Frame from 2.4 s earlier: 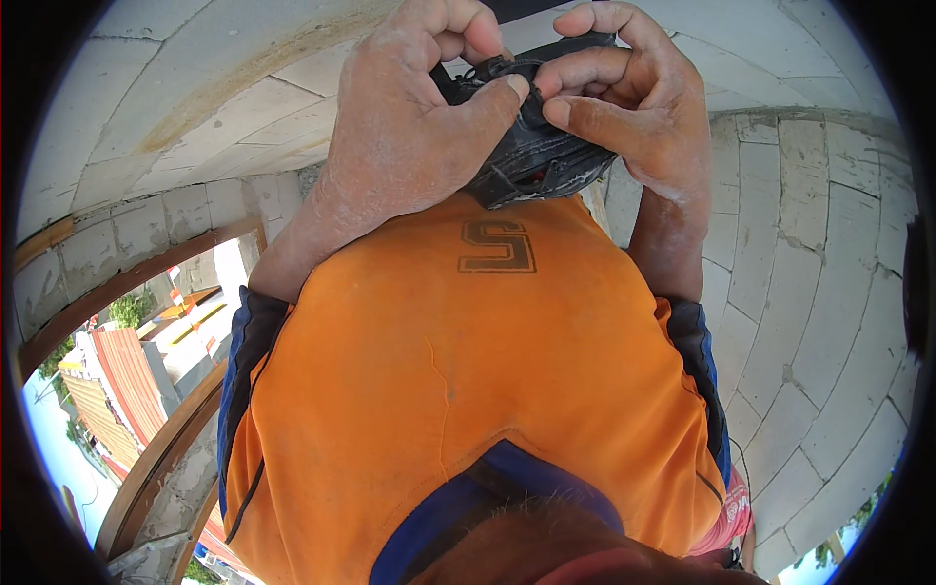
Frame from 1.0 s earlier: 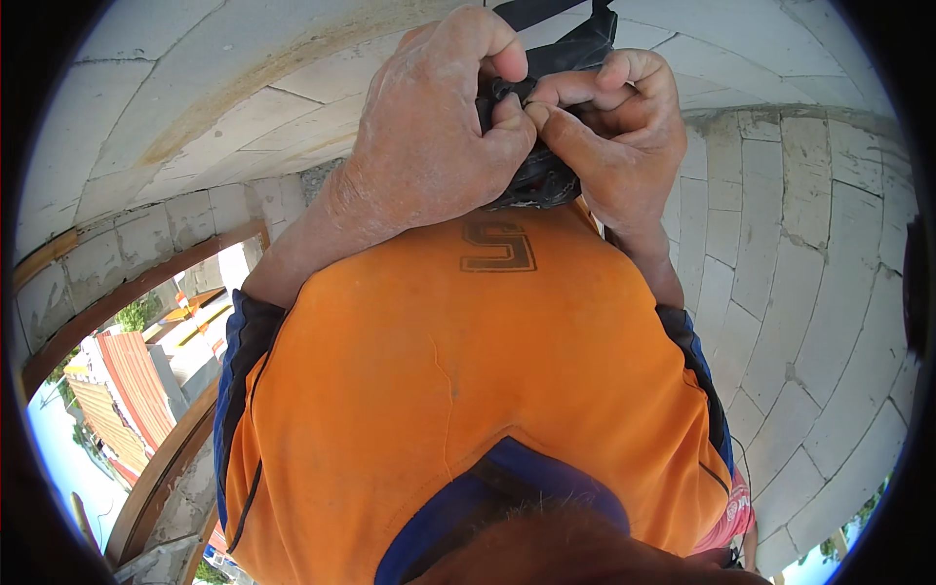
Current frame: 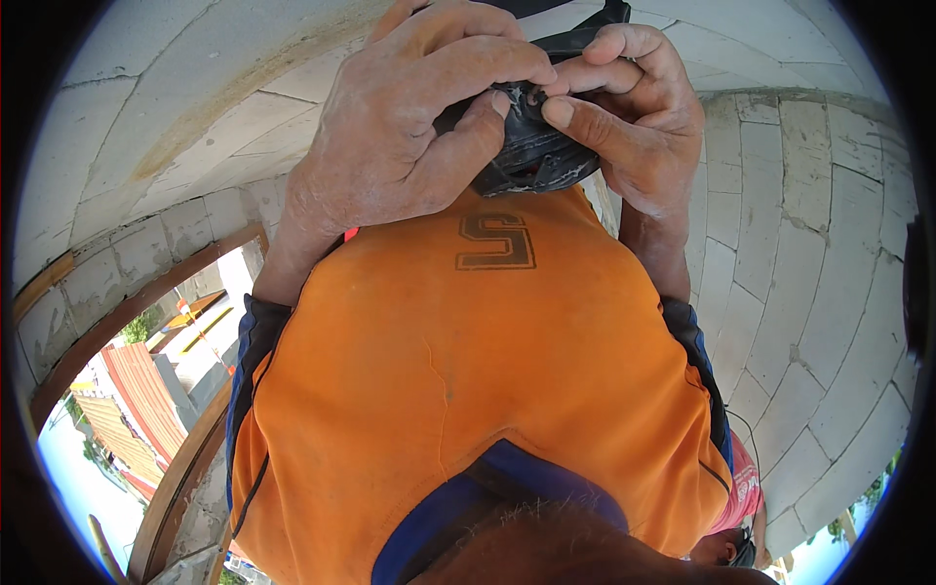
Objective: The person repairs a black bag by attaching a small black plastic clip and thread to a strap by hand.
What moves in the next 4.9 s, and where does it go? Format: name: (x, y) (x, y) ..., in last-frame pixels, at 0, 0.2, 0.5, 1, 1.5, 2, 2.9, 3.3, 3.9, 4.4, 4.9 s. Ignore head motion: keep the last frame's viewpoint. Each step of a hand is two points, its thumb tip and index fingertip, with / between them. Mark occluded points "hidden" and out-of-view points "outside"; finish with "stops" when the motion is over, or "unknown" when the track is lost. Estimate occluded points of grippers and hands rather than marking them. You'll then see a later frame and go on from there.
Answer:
black bag: (529, 135) (535, 133) (551, 141) (555, 135) (538, 133) (528, 139) (538, 132) (509, 145) (533, 132) (547, 134) (541, 150)
left hand: (491, 102)/(529, 70) (506, 101)/(535, 69) (532, 115)/(535, 84) (530, 108)/(516, 80) (519, 115)/(517, 33) (523, 111)/(521, 36) (532, 101)/(527, 36) (516, 103)/(507, 34) (533, 111)/(527, 40) (535, 106)/(524, 43) (532, 117)/(517, 51)
right hand: (565, 101)/(593, 40) (569, 103)/(598, 43) (573, 101)/(602, 42) (574, 95)/(584, 52) (552, 93)/(550, 71) (549, 105)/(537, 73) (563, 111)/(567, 96) (545, 117)/(547, 93) (571, 96)/(567, 88) (569, 98)/(577, 87) (566, 126)/(572, 116)

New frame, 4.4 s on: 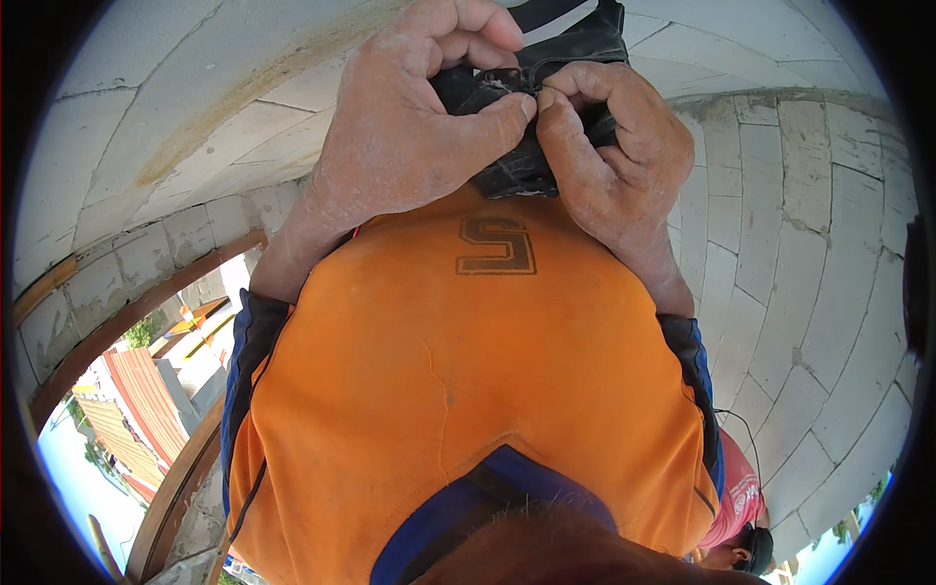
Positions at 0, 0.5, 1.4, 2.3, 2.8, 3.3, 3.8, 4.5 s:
black bag: (529, 140) (523, 156) (535, 147) (524, 165) (548, 172) (556, 148) (550, 148) (545, 143)
left hand: (517, 112)/(505, 50) (514, 124)/(497, 58) (519, 112)/(504, 52) (507, 109)/(515, 88) (521, 114)/(514, 103) (519, 105)/(528, 93) (518, 108)/(535, 83) (509, 103)/(525, 93)
right hand: (552, 103)/(558, 91) (549, 132)/(554, 121) (552, 104)/(554, 97) (530, 107)/(529, 100) (544, 104)/(539, 102) (539, 97)/(535, 99) (537, 90)/(528, 98) (544, 93)/(536, 106)

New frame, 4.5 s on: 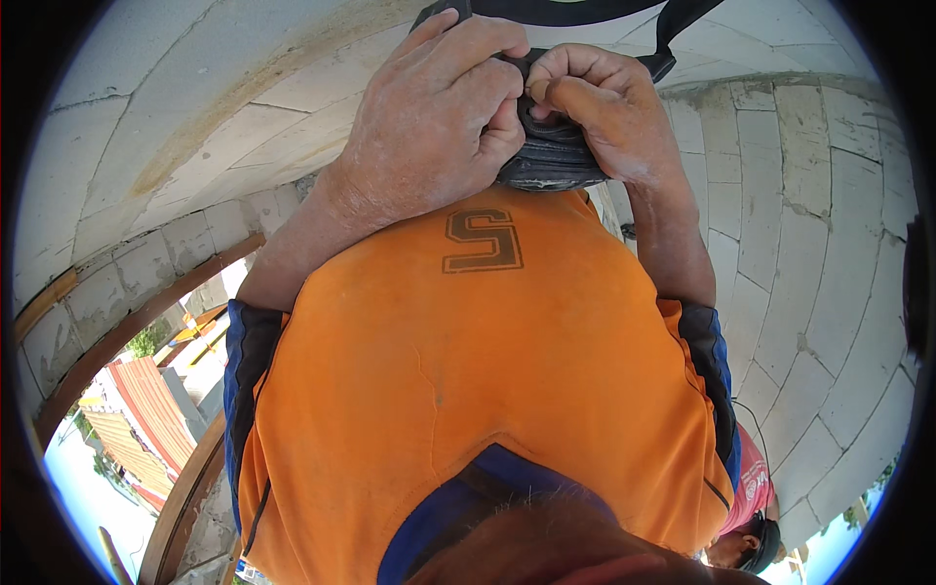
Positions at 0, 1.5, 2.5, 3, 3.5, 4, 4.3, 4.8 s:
black bag: (544, 132) (546, 112) (502, 108) (500, 105) (506, 102) (510, 128) (510, 110) (530, 116)
left hand: (505, 92)/(521, 80) (483, 95)/(495, 85) (471, 88)/(474, 72) (474, 83)/(477, 66) (481, 82)/(483, 66) (485, 87)/(488, 70) (485, 87)/(487, 71) (510, 87)/(517, 74)
right hand: (540, 82)/(532, 95) (527, 119)/(536, 116) (521, 87)/(506, 64) (517, 86)/(515, 70) (523, 91)/(518, 73) (521, 98)/(516, 84) (526, 88)/(531, 77) (555, 105)/(552, 85)

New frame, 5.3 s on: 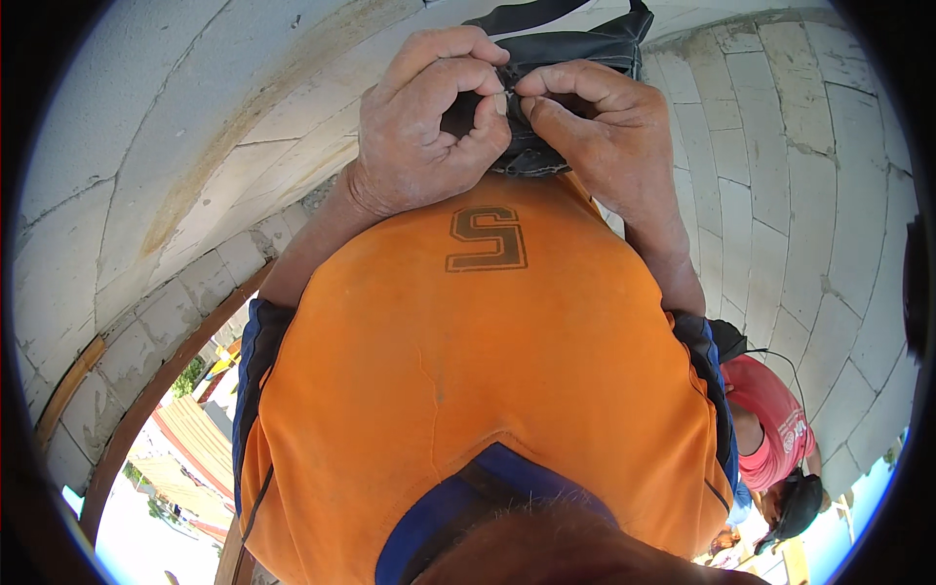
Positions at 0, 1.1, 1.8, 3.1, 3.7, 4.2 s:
black bag: (518, 120) (529, 129) (527, 122) (527, 98) (532, 100) (531, 149)
left hand: (485, 94)/(489, 81) (504, 111)/(494, 95) (498, 104)/(506, 83) (496, 115)/(500, 104) (504, 124)/(513, 112) (505, 123)/(509, 110)
right hand: (535, 102)/(523, 85) (538, 111)/(535, 101) (541, 104)/(544, 75) (540, 117)/(587, 73) (543, 133)/(598, 97) (541, 120)/(593, 85)

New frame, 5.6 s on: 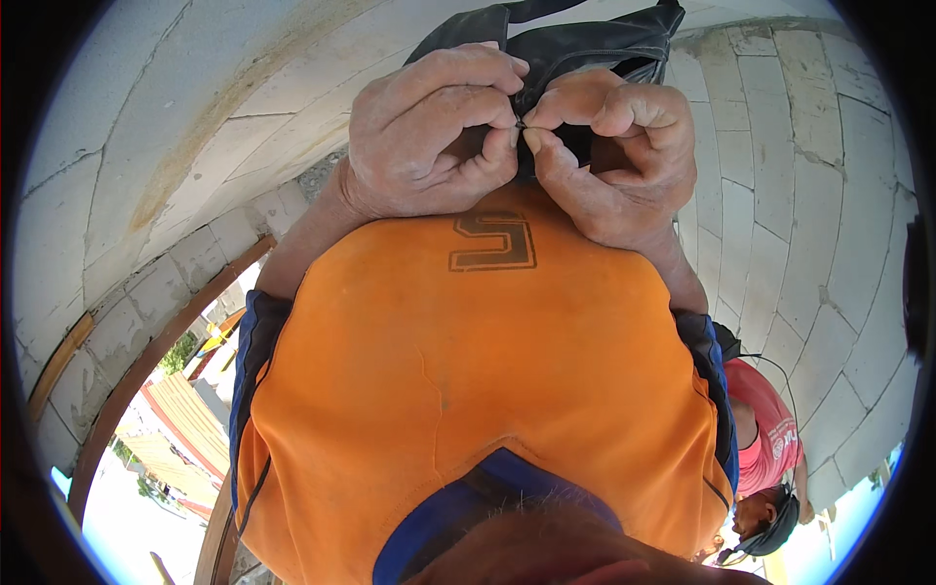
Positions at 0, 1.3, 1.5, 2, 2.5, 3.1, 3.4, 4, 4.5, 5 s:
black bag: (532, 85) (525, 134) (525, 133) (533, 92) (528, 132) (520, 129) (520, 133) (543, 135) (554, 110) (559, 107)
left hand: (509, 110)/(501, 104) (493, 107)/(501, 99) (498, 115)/(498, 103) (507, 121)/(508, 108) (498, 121)/(500, 108) (494, 107)/(494, 98) (496, 112)/(501, 94) (535, 147)/(526, 95) (529, 128)/(524, 68) (555, 142)/(519, 49)
right hand: (540, 133)/(594, 102) (549, 119)/(574, 106) (555, 116)/(590, 85) (540, 134)/(590, 100) (537, 128)/(586, 100) (530, 126)/(563, 120) (534, 131)/(561, 125) (572, 122)/(611, 108) (593, 124)/(595, 106) (618, 131)/(599, 108)

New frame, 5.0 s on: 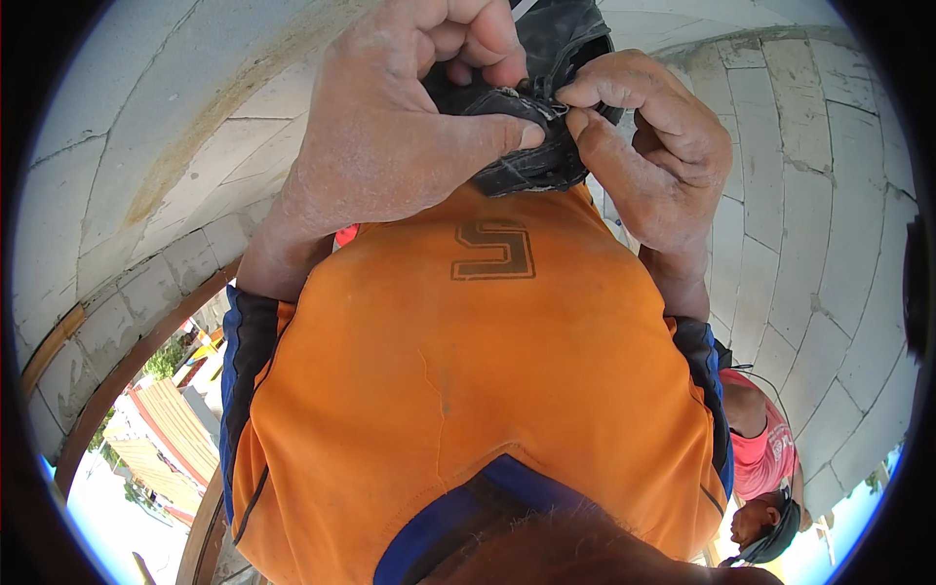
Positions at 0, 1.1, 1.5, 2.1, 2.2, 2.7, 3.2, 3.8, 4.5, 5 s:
black bag: (532, 99) (528, 82) (530, 82) (528, 97) (527, 95) (558, 106) (607, 125) (597, 114) (591, 85) (603, 74)
left hand: (530, 133)/(494, 45) (517, 112)/(479, 37) (518, 103)/(477, 27) (496, 106)/(464, 12) (497, 104)/(462, 11) (531, 108)/(497, 30) (585, 110)/(583, 70) (589, 130)/(595, 72) (574, 114)/(586, 59) (600, 100)/(594, 48)
right hand: (591, 123)/(570, 98) (574, 115)/(561, 83) (575, 86)/(568, 81) (571, 86)/(551, 79) (569, 86)/(551, 75) (594, 84)/(572, 76) (617, 108)/(606, 99) (612, 116)/(604, 114) (609, 101)/(608, 96) (617, 81)/(609, 77)

